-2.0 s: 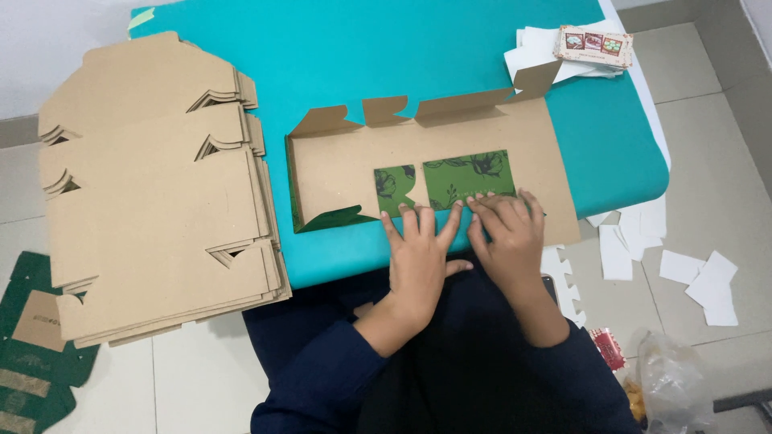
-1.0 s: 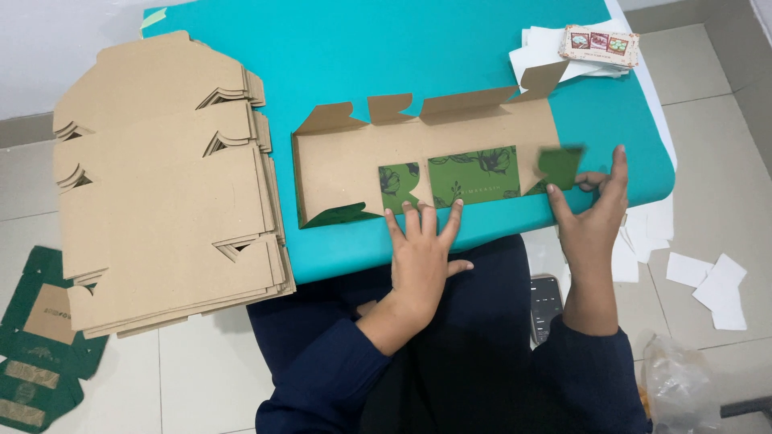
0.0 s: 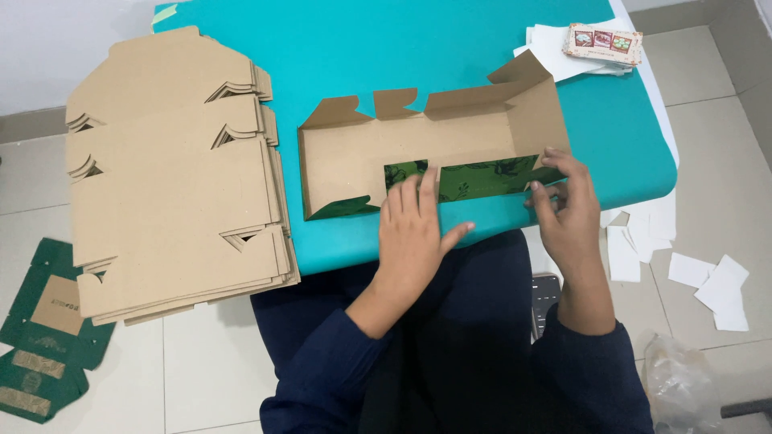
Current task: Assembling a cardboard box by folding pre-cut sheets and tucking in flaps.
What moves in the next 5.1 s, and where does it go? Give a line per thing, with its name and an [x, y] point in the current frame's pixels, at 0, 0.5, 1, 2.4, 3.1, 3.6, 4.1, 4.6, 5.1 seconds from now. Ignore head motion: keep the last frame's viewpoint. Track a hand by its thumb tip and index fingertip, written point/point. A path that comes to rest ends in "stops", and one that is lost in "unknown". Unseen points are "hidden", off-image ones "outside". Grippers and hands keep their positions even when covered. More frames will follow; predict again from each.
green and brown cardboard box: [432, 149] [429, 143] [426, 143] [410, 151] [411, 149] [403, 151] [400, 144] [400, 145] [402, 138]
left hand: [473, 228]/[431, 167] [478, 184]/[479, 175] [482, 186]/[480, 177] [420, 195]/[423, 189] [420, 195]/[428, 190] [419, 197]/[427, 192] [436, 186]/[447, 179] [434, 185]/[436, 184] [445, 178]/[437, 187]
right hand: [542, 184]/[546, 163] [539, 170]/[534, 160] [533, 173]/[517, 163] [481, 190]/[478, 181] [478, 187]/[477, 180] [470, 188]/[467, 183] [469, 189]/[466, 185] [468, 187]/[462, 185] [462, 186]/[456, 183]

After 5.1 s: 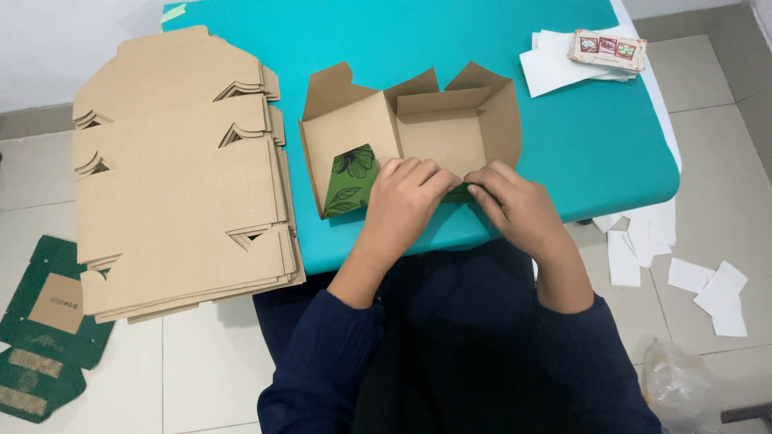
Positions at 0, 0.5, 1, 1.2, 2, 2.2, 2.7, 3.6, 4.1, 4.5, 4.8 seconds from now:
green and brown cardboard box: [410, 139] [397, 130] [395, 115] [392, 119] [404, 74] [409, 38] [415, 24] [426, 35] [427, 43] stops
left hand: [453, 179]/[445, 187] [428, 177]/[429, 176] [360, 161]/[369, 148] [441, 216]/[414, 173] [375, 158]/[383, 147] [362, 118]/[372, 110] [381, 101]/[383, 90] [384, 104]/[388, 93] [385, 113]/[380, 107] stops
right hand: [469, 187]/[462, 184] [539, 148]/[530, 129] [484, 183]/[484, 162] [471, 206]/[472, 176] [420, 138]/[425, 121] [416, 97]/[427, 84] [418, 98]/[415, 80] [422, 88]/[415, 85] [421, 90]/[410, 87] stops

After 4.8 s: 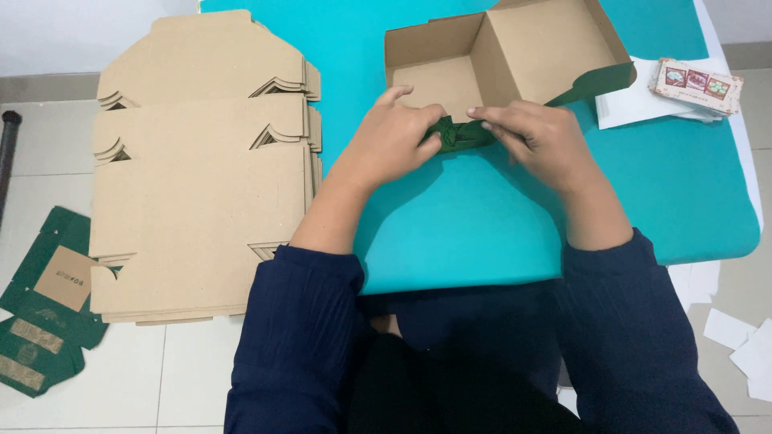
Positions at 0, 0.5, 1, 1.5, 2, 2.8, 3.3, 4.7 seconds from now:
green and brown cardboard box: [497, 68] [500, 70] [500, 70] [499, 72] [501, 70] [475, 106] [472, 104] [459, 94]
small printed card: [697, 83] [697, 83] [697, 83] [697, 83] [697, 83] [697, 83] [697, 83] [680, 53]
left hand: [438, 137]/[435, 130] [447, 141]/[450, 134] [432, 138]/[428, 124] [437, 138]/[434, 128] [455, 143]/[448, 131] [422, 100]/[401, 115] [424, 101]/[431, 97] [416, 94]/[415, 102]
right hand: [487, 120]/[474, 115] [479, 128]/[473, 127] [471, 137]/[465, 124] [479, 129]/[465, 124] [477, 133]/[465, 127] [529, 114]/[522, 139] [702, 96]/[718, 61] [698, 77]/[696, 72]

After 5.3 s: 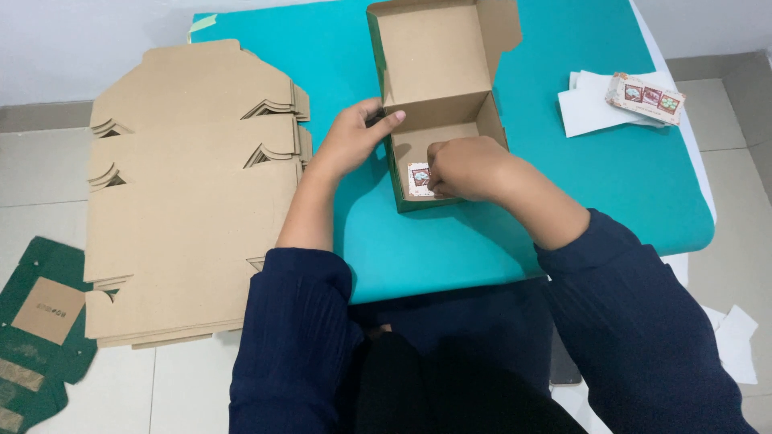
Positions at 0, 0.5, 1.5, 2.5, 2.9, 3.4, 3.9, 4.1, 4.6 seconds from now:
green and brown cardboard box: [442, 108] [442, 109] [442, 110] [444, 110] [446, 109] [433, 112] [436, 107] [447, 112] [454, 119]
small printed card: [425, 180] [450, 180] stops
stack of printed cards: [645, 100] [640, 94] [642, 100] [629, 89] [645, 92] stops
white paper napkin: [597, 111] [597, 111] [597, 111] [597, 111] [607, 122] [633, 113] [432, 156] [427, 173] [451, 147]
left hand: [403, 115]/[402, 106] [403, 112]/[406, 114] [404, 113]/[395, 125] [403, 114]/[406, 116] [411, 115]/[408, 108] [390, 117]/[386, 124] [393, 113]/[392, 110] [400, 112]/[401, 107] [404, 109]/[410, 116]
right hand: [437, 189]/[433, 190] [628, 130]/[642, 102] [649, 124]/[647, 92] [628, 127]/[640, 70] [616, 135]/[615, 124] [615, 139]/[625, 126] [445, 147]/[435, 143] [437, 192]/[437, 168] [548, 50]/[506, 48]

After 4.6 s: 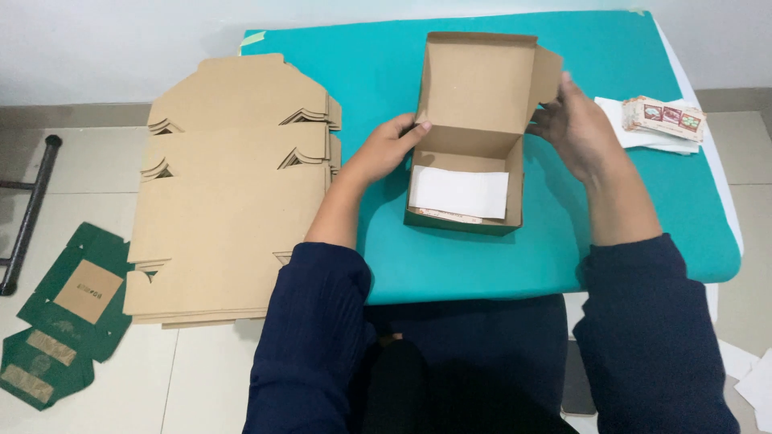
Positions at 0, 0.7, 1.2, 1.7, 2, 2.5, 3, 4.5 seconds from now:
green and brown cardboard box: [473, 135] [481, 125] [483, 127] [485, 129] [485, 129] [485, 128] [485, 135] [487, 149]
left hand: [427, 124]/[431, 130] [429, 116]/[417, 70] [408, 118]/[415, 85] [412, 125]/[423, 85] [413, 125]/[423, 85] [414, 124]/[423, 85] [426, 128]/[422, 82] [434, 144]/[419, 91]
right hand: [564, 75]/[526, 72] [548, 115]/[550, 67] [565, 115]/[563, 133] [564, 116]/[573, 132] [564, 113]/[572, 132] [566, 109]/[565, 129] [545, 135]/[552, 139] [562, 146]/[551, 110]

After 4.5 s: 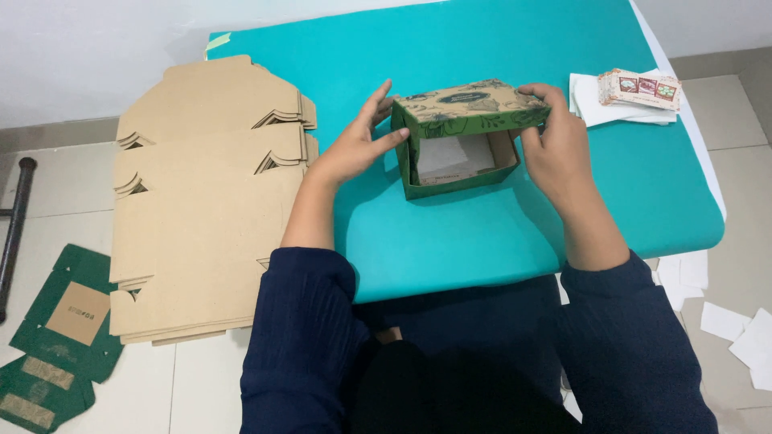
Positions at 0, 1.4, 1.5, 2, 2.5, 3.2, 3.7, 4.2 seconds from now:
green and brown cardboard box: [463, 136] [465, 138] [465, 137] [458, 138] [457, 137] [456, 136] [457, 137] [505, 45]
left hand: [409, 136]/[390, 82] [412, 149]/[417, 91] [414, 157]/[426, 109] [418, 182]/[422, 108] [409, 173]/[390, 98] [406, 179]/[416, 143] [407, 182]/[414, 147] [435, 198]/[421, 200]
right hand: [538, 127]/[524, 90] [537, 152]/[525, 114] [534, 145]/[525, 125] [519, 158]/[516, 144] [520, 156]/[513, 143] [517, 162]/[512, 150] [463, 179]/[460, 166] [515, 73]/[508, 63]

